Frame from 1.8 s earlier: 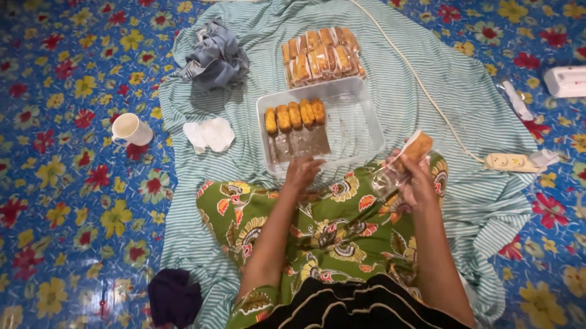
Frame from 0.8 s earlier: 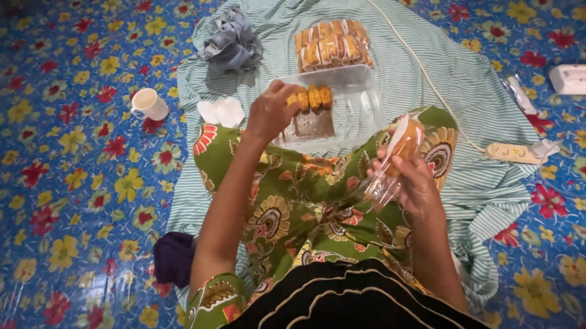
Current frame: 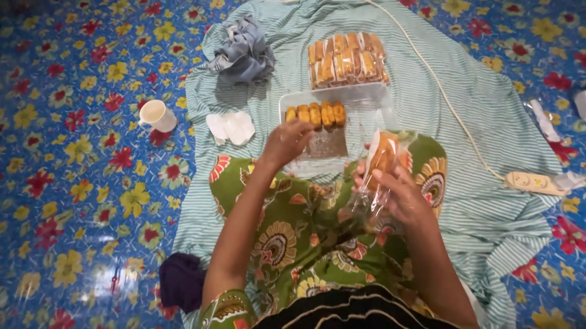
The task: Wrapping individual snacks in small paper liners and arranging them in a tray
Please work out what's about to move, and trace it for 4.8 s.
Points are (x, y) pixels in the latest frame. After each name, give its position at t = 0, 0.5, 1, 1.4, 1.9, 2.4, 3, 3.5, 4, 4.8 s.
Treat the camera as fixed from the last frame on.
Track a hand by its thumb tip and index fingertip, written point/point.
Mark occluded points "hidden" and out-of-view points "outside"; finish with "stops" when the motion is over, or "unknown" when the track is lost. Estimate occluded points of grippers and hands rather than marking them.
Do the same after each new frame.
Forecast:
golden snack in clear plastic wrapper with paper liner: (381, 163) (364, 132) (344, 118) (342, 125) (337, 122) stops
left hand: (313, 133)/(312, 131) (332, 119)/(334, 115) (337, 111)/(337, 100) (341, 121)/(341, 118) (329, 116)/(328, 116) (327, 111)/(326, 115) (326, 116)/(324, 120) (326, 118)/(321, 122) (323, 120)/(321, 117) (321, 115)/(324, 117)
right hand: (374, 171)/(366, 153) (361, 135)/(356, 129) (345, 126)/(336, 122) (340, 130)/(334, 128) (344, 119)/(345, 113) (346, 118)/(352, 120) (344, 115)/(352, 120) (343, 120)/(352, 123) (344, 123)/(353, 125) (347, 120)/(342, 118)

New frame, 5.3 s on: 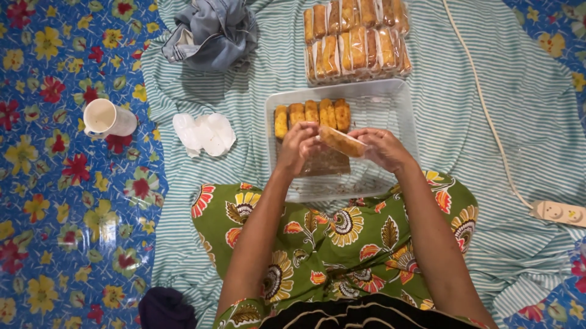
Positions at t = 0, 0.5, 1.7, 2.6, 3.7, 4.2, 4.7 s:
golden snack in clear plastic wrapper with paper liner: (342, 143) (339, 143) (319, 133) (343, 149) (375, 124) (364, 128) (361, 129)
left hand: (314, 129)/(316, 123) (334, 146)/(330, 130) (314, 129)/(306, 120) (332, 141)/(332, 131) (345, 149)/(343, 132) (344, 144)/(343, 138) (343, 143)/(341, 143)
right hand: (358, 139)/(350, 134) (357, 141)/(352, 138) (367, 123)/(366, 118) (334, 168)/(333, 144) (405, 118)/(378, 113) (373, 122)/(360, 121) (360, 130)/(361, 124)

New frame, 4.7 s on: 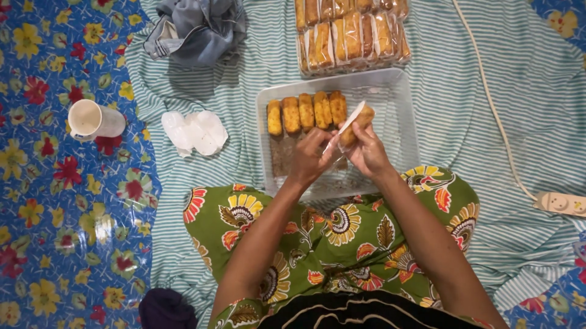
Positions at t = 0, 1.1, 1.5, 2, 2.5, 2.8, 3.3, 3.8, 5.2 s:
golden snack in clear plastic wrapper with paper liner: (356, 124) (358, 123) (358, 124) (354, 126) (356, 125) (356, 125) (359, 121) (366, 117) (363, 118)
left hand: (337, 140)/(335, 140) (343, 147)/(338, 139) (343, 149)/(338, 138) (341, 151)/(334, 142) (339, 143)/(339, 138) (338, 141)/(336, 134) (339, 141)/(341, 142) stops

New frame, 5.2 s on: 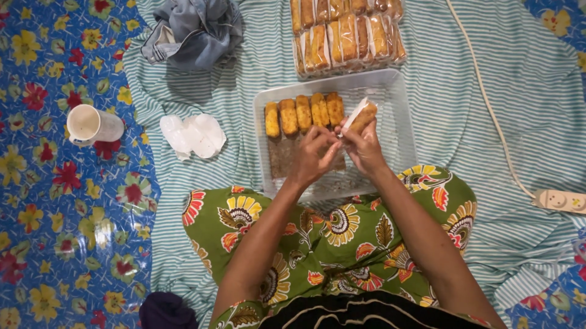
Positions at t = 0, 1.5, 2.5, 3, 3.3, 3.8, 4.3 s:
golden snack in clear plastic wrapper with paper liner: (360, 119) (363, 119) (353, 126) (352, 125) (350, 127) (341, 133) (329, 133)
left hand: (339, 144)/(337, 143) (346, 153)/(345, 144) (338, 146)/(335, 141) (337, 146)/(329, 146) (338, 147)/(339, 145) (328, 148)/(336, 143) (332, 141)/(327, 131)
right hand: (343, 130)/(362, 117) (342, 137)/(364, 115) (358, 117)/(353, 116) (356, 118)/(351, 115) (354, 119)/(351, 117) (339, 130)/(339, 123) (336, 135)/(336, 123)

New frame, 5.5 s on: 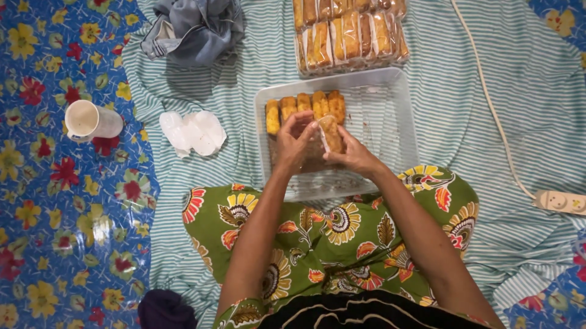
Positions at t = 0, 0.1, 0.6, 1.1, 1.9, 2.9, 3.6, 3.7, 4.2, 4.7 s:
left hand: (317, 124)/(310, 112) (320, 124)/(315, 113) (328, 133)/(318, 117) (322, 127)/(317, 120) (313, 125)/(310, 129) (320, 128)/(311, 133) (313, 130)/(314, 119) (315, 130)/(316, 119) (315, 134)/(321, 123) (316, 135)/(322, 123)
right hand: (323, 158)/(326, 126) (323, 159)/(327, 127) (327, 164)/(328, 132) (322, 168)/(321, 137) (333, 163)/(322, 132) (335, 161)/(325, 130) (321, 163)/(325, 128) (321, 163)/(323, 128) (322, 168)/(322, 131) (320, 168)/(320, 133)

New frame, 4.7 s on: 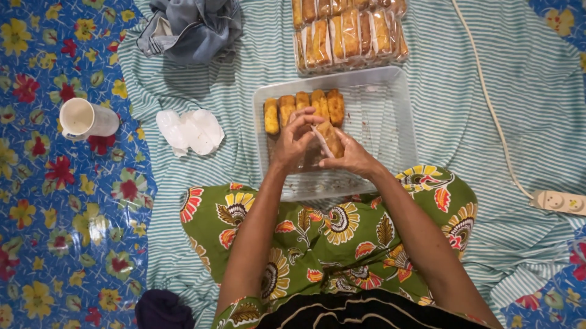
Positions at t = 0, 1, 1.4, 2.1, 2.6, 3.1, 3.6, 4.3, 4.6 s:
left hand: (315, 134)/(321, 122) (316, 131)/(317, 122) (310, 123)/(312, 122) (309, 123)/(317, 123) (305, 120)/(319, 122) (300, 117)/(318, 122) (304, 118)/(319, 123) stops

